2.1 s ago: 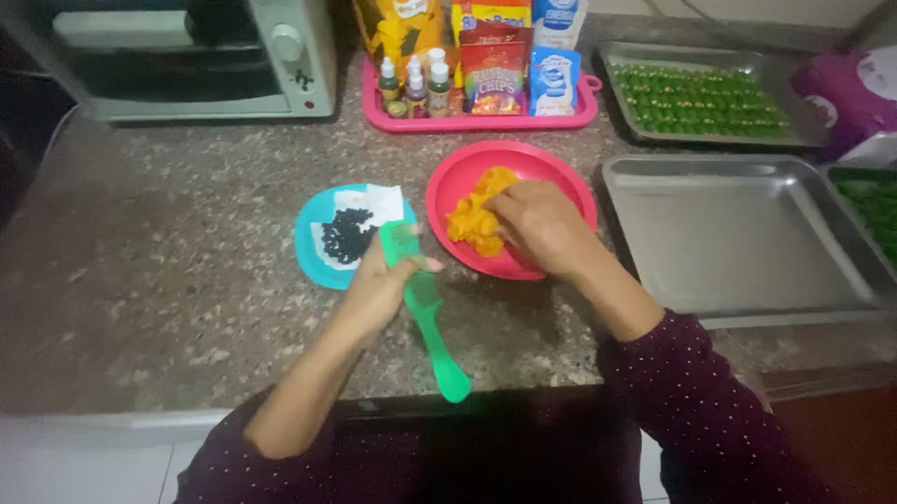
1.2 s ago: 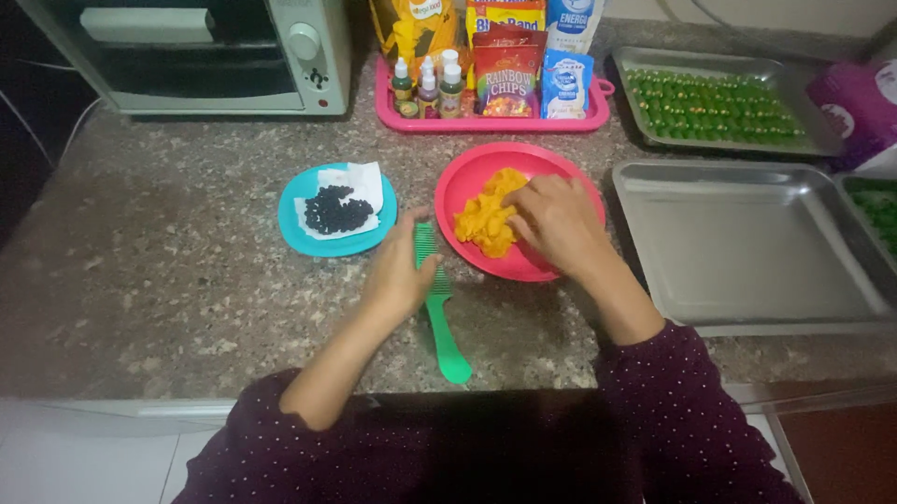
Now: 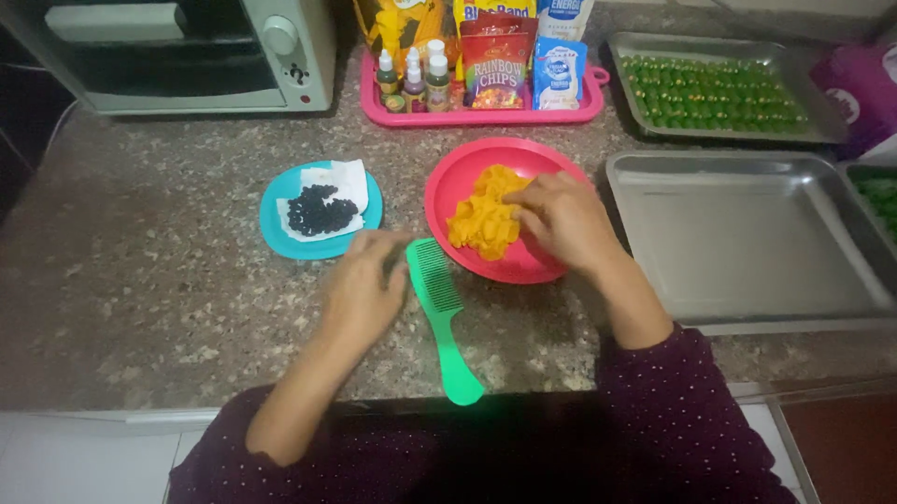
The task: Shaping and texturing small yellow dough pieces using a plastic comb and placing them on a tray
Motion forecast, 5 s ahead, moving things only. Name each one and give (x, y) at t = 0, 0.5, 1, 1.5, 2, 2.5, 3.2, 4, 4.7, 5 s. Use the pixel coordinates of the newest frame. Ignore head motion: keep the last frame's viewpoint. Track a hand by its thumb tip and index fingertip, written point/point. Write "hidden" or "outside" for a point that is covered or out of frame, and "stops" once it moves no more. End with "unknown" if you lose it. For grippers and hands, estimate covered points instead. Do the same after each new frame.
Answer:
blue plate of chocolate chips: (321, 210) (328, 213) (354, 231) stops
small yellow dough roll: hidden hidden hidden hidden hidden (543, 151) (532, 185) (526, 186) (470, 169) (453, 167)
left hand: (403, 267)/(413, 237) (351, 259)/(351, 267) (409, 281)/(425, 248) (444, 258)/(453, 261) (444, 261)/(455, 265) (459, 268)/(453, 259) (432, 157)/(438, 140) (433, 160)/(446, 154) (458, 122)/(504, 120) (428, 127)/(470, 118)
right hand: (515, 215)/(510, 204) (521, 230)/(516, 202) (524, 217)/(524, 210) (493, 227)/(490, 203) (484, 228)/(495, 216) (541, 160)/(530, 147) (529, 183)/(522, 173) (525, 185)/(517, 180) (470, 170)/(479, 152) (442, 172)/(454, 153)

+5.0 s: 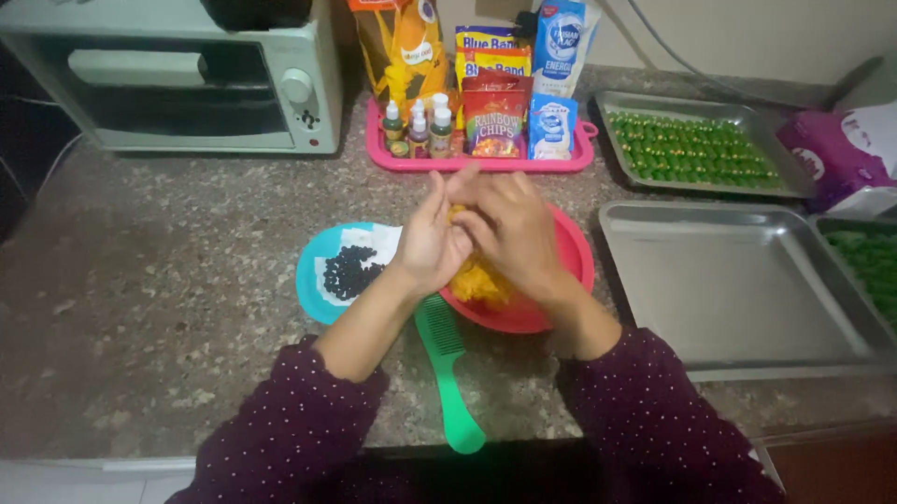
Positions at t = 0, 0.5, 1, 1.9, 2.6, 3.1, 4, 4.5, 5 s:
small yellow dough roll: (457, 213) (455, 225) (446, 223) (444, 219) (459, 245) (471, 268) (484, 230) (492, 205) (471, 190)
left hand: (433, 175)/(472, 167) (419, 176)/(490, 167) (402, 170)/(484, 161) (442, 179)/(461, 157) (463, 227)/(463, 178) (445, 196)/(496, 184) (460, 124)/(512, 113) (460, 135)/(503, 140) (489, 141)/(510, 110)
right hand: (449, 219)/(460, 201) (444, 236)/(450, 205) (455, 233)/(457, 216) (499, 203)/(502, 192) (463, 232)/(482, 176) (500, 231)/(472, 145) (508, 212)/(454, 90) (471, 124)/(495, 34) (504, 139)/(467, 48)

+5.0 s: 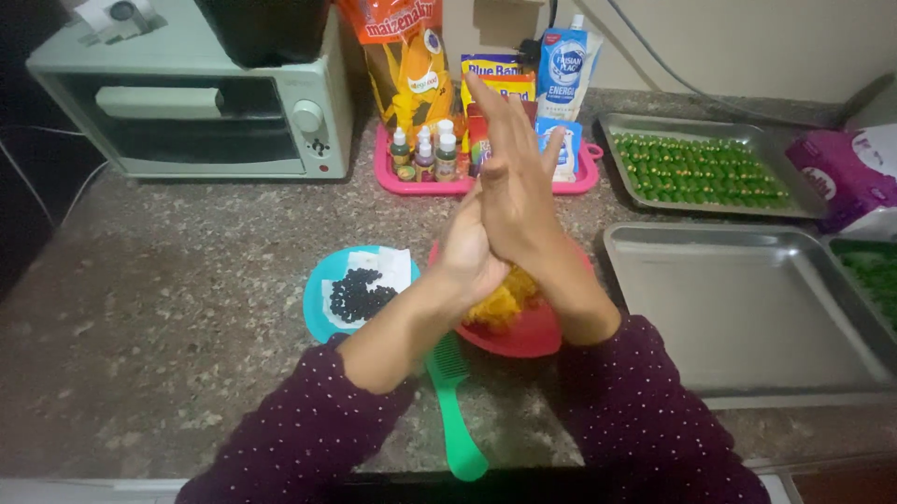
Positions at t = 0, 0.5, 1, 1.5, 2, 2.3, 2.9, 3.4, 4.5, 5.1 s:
green plastic comb: (447, 388) (447, 388) (447, 388) (447, 388) (447, 388) (420, 381) (454, 358) (490, 195) (494, 249) (500, 230)
small yellow dough roll: (475, 215) (453, 200) (431, 184) (527, 137) (558, 125) (561, 128) (563, 120) (480, 174) hidden (463, 206)
left hand: (493, 167)/(515, 136) (451, 165)/(507, 152) (409, 130)/(427, 106) (414, 339)/(405, 258) (480, 367)/(415, 297) (440, 378)/(401, 296) (435, 301)/(441, 276) (459, 186)/(453, 169) (471, 221)/(482, 206) (442, 204)/(442, 194)
right hand: (504, 171)/(470, 80) (461, 184)/(449, 88) (432, 205)/(429, 174) (519, 155)/(535, 138) (553, 141)/(563, 124) (556, 143)/(563, 129) (564, 135)/(556, 119) (488, 185)/(487, 172) (459, 181)/(454, 130) (480, 185)/(478, 175)

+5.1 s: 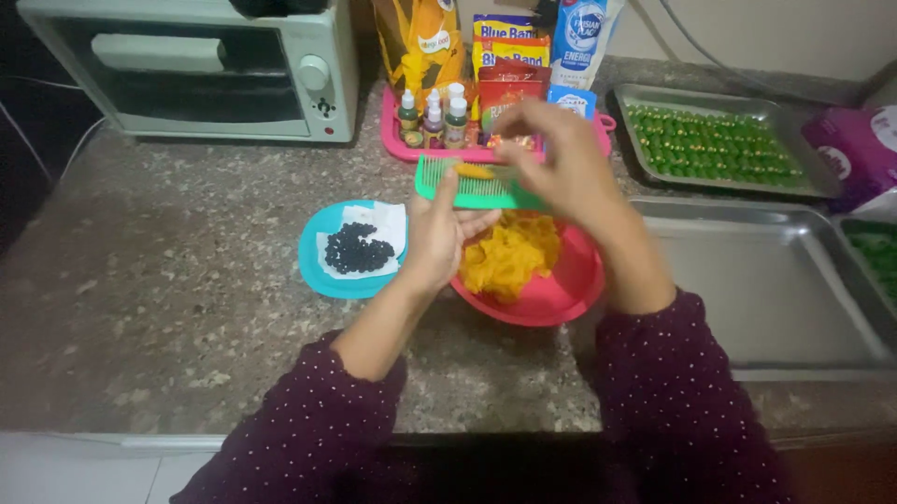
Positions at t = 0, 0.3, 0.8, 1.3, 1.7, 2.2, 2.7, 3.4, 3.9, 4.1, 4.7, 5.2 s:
green plastic comb: (513, 193) (503, 204) (532, 254) (554, 270) (556, 267) (558, 264) (560, 261) (568, 255) stops
blue plate of chocolate chips: (356, 249) (356, 249) (356, 249) (356, 249) (356, 249) (356, 249) (356, 249) (343, 255) (348, 281) stops
small yellow dough roll: (474, 171) (484, 178) (518, 178) (464, 204) (464, 211) (467, 215) (354, 176) (316, 191) (328, 197) (329, 196) (373, 215) (392, 222)
left hand: (453, 167)/(452, 159) (451, 170)/(471, 173) (491, 205)/(471, 161) (454, 166)/(475, 142) (454, 165)/(490, 157) (464, 176)/(494, 165) (339, 145)/(366, 119) (296, 163)/(320, 132) (309, 161)/(336, 131) (310, 162)/(339, 133) (363, 180)/(391, 149) (388, 193)/(412, 161)
right hand: (494, 147)/(492, 136) (486, 195)/(483, 171) (527, 180)/(513, 161) (464, 220)/(465, 193) (468, 235)/(464, 193) (469, 238)/(477, 192) (556, 282)/(558, 248) (394, 262)/(408, 264) (398, 275)/(388, 271) (385, 282)/(374, 253) (395, 219)/(391, 215) (392, 218)/(389, 209)

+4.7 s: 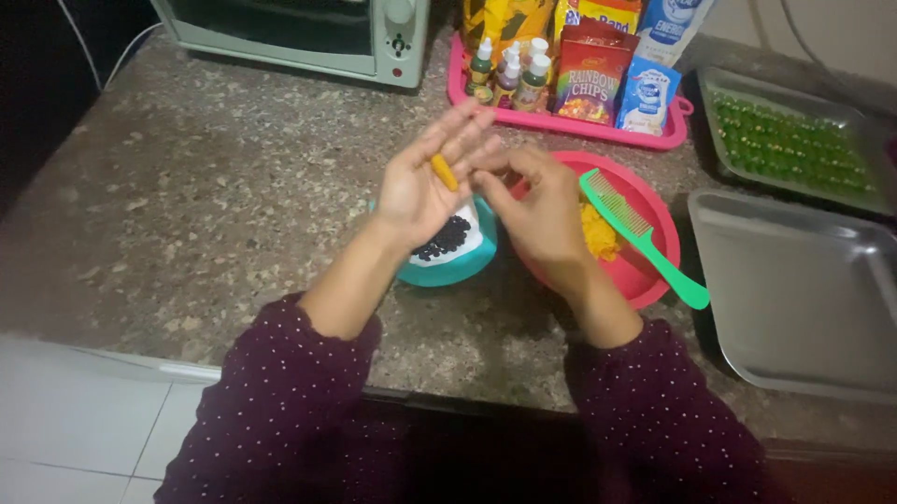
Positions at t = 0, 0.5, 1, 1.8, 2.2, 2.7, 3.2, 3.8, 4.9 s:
small yellow dough roll: (444, 172) (462, 182) (437, 168) (410, 154) (415, 157) (417, 161) (447, 180) (455, 186) (537, 185)
left hand: (443, 132)/(473, 102) (463, 150)/(491, 118) (449, 133)/(456, 96) (398, 118)/(409, 88) (407, 123)/(423, 87) (410, 123)/(427, 85) (453, 150)/(467, 108) (467, 162)/(488, 113) (427, 147)/(457, 106)
right hand: (476, 179)/(473, 174) (466, 177)/(465, 167) (479, 183)/(479, 158) (443, 235)/(449, 227) (443, 237)/(449, 236) (443, 239)/(447, 234) (456, 196)/(460, 190) (454, 192)/(470, 176) (514, 189)/(530, 180)

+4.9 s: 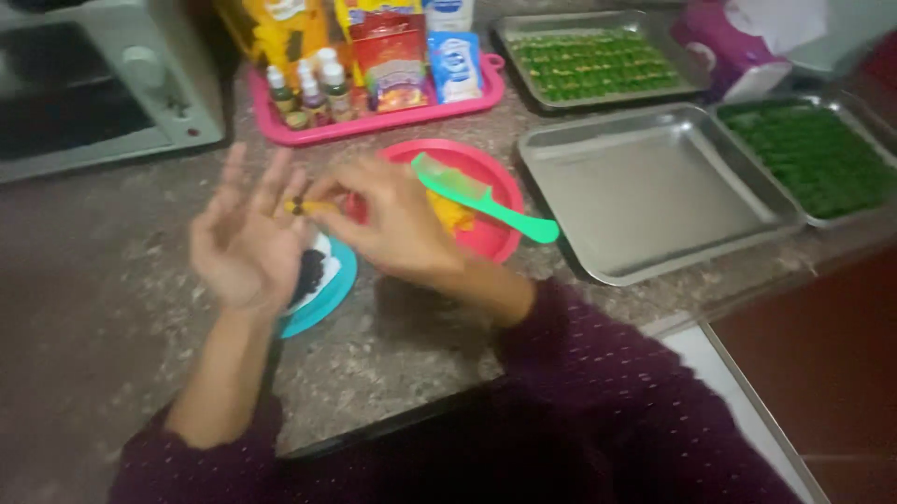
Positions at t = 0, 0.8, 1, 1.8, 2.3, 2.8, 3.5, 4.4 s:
small yellow dough roll: (308, 207) (539, 157) stops
left hand: (211, 206)/(234, 150) (195, 198)/(227, 153) (197, 198)/(232, 153) (197, 197)/(239, 156) (208, 196)/(246, 158) (239, 193)/(274, 157) (247, 198)/(284, 162) (347, 107)/(403, 80)
right hand: (315, 212)/(329, 197) (553, 154)/(547, 154) (545, 155)/(546, 156) (540, 150)/(543, 146) (422, 230)/(422, 223) (419, 223)/(416, 207) (420, 214)/(425, 222) (388, 166)/(386, 158)

